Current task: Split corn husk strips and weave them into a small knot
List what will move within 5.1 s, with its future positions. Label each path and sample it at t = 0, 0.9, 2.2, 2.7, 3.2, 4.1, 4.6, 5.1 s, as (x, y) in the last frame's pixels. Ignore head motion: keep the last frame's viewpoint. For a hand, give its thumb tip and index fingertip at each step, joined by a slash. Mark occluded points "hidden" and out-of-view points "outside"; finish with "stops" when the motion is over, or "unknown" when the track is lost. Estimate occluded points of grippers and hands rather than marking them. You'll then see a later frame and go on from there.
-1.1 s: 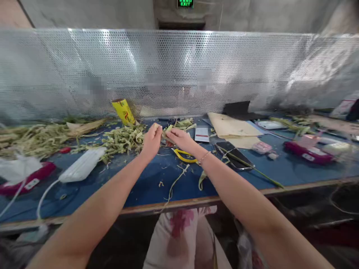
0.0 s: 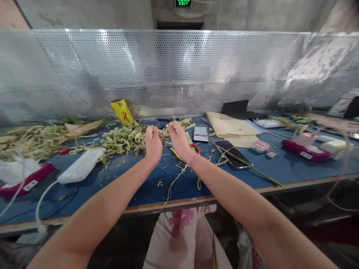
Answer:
left hand: (156, 124)/(156, 134) (160, 126)/(160, 133) (158, 127)/(163, 125) (165, 129)/(162, 132) (167, 129)/(163, 133) (166, 130)/(163, 135) (166, 131)/(165, 127) (162, 127)/(161, 130)
right hand: (168, 125)/(169, 131) (171, 125)/(172, 131) (171, 128)/(174, 130) (170, 130)/(173, 131) (170, 134)/(168, 129) (171, 133)/(169, 136) (174, 125)/(174, 126) (171, 128)/(170, 130)

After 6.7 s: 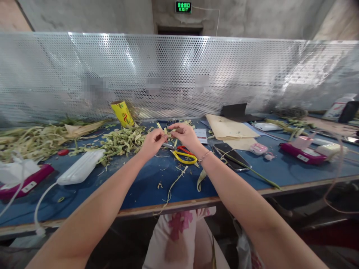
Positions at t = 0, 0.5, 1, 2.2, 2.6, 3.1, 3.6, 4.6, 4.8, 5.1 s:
small woven corn husk knot: (165, 132) (165, 133) (169, 138) (169, 134) (168, 138) (168, 139) (167, 141) (165, 139) (165, 137) (169, 134)
left hand: (168, 136)/(164, 142) (166, 137)/(162, 142) (171, 143)/(164, 146) (168, 135)/(167, 143) (168, 133)/(168, 142) (169, 133)/(166, 143) (165, 132)/(167, 143) (164, 131)/(166, 140) unknown
right hand: (171, 133)/(168, 129) (169, 134)/(168, 131) (168, 141)/(168, 134) (167, 137)/(169, 133) (166, 133)/(169, 136) (170, 138)/(173, 138) (167, 141)/(171, 137) (163, 142)/(169, 140) (165, 140)/(170, 139) (169, 134)/(174, 133)

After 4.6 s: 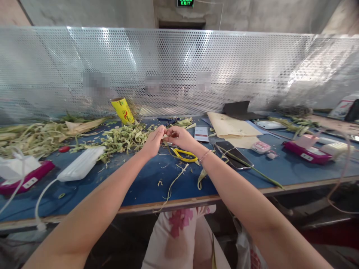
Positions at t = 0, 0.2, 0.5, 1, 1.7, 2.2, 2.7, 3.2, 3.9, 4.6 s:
small woven corn husk knot: (165, 136) (165, 135) (170, 131) (171, 134) (173, 137) (171, 137) (169, 135) stops
right hand: (164, 140)/(169, 138) (165, 137)/(171, 137) (169, 131)/(175, 131) (171, 137)/(177, 136) (174, 140)/(178, 139) (172, 137)/(175, 136) (170, 134)/(174, 133) (169, 133)/(173, 133) (171, 130)/(174, 133) (170, 129)/(171, 134)

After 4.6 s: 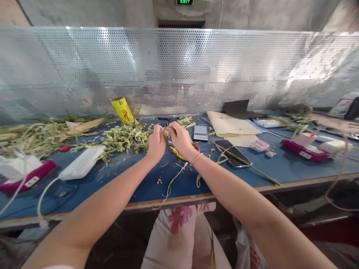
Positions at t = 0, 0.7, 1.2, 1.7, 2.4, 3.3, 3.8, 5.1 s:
left hand: (162, 129)/(163, 134) (162, 129)/(162, 132) (162, 128)/(162, 131) (162, 127)/(160, 131) (163, 127)/(163, 135) (162, 125)/(159, 130) (160, 125)/(157, 130) (157, 122)/(155, 132)

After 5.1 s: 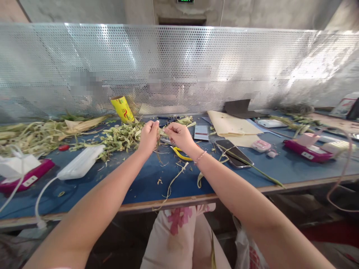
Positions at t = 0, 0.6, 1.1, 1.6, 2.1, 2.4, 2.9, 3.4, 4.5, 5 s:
small woven corn husk knot: (162, 132) (166, 132) (163, 133) (163, 132) (167, 131) (168, 130) (168, 129) (168, 129) (166, 132) (163, 133)
left hand: (158, 121)/(155, 131) (162, 122)/(162, 134) (161, 123)/(158, 133) (160, 122)/(157, 131) (161, 123)/(161, 132) (170, 127)/(168, 135) (169, 126)/(164, 136) (169, 127)/(163, 137) (163, 125)/(162, 133) (158, 124)/(159, 132)
right hand: (163, 129)/(168, 135) (168, 127)/(170, 132) (166, 130)/(170, 135) (165, 131)/(170, 136) (169, 125)/(174, 130) (171, 125)/(175, 131) (171, 124)/(176, 130) (170, 123)/(174, 129) (168, 129)/(172, 134) (167, 130)/(170, 135)

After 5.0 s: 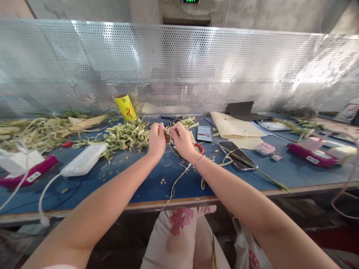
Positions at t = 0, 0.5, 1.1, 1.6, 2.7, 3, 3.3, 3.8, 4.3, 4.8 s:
small woven corn husk knot: (167, 132) (165, 133) (167, 131) (169, 131) (169, 129) (172, 126) (170, 127) (173, 132) stops
left hand: (162, 123)/(163, 131) (164, 122)/(161, 131) (165, 122)/(161, 132) (166, 124)/(164, 133) (161, 123)/(164, 126) (167, 127)/(167, 123) (168, 128)/(165, 126) (168, 132)/(169, 131) (173, 131)/(171, 132) (178, 137)/(174, 135)
right hand: (171, 129)/(174, 134) (168, 130)/(173, 136) (170, 127)/(174, 133) (170, 127)/(175, 132) (174, 127)/(176, 131) (174, 126)/(176, 127) (170, 133)/(172, 126) (169, 138)/(168, 128) (174, 127)/(175, 126) (174, 126)/(177, 126)

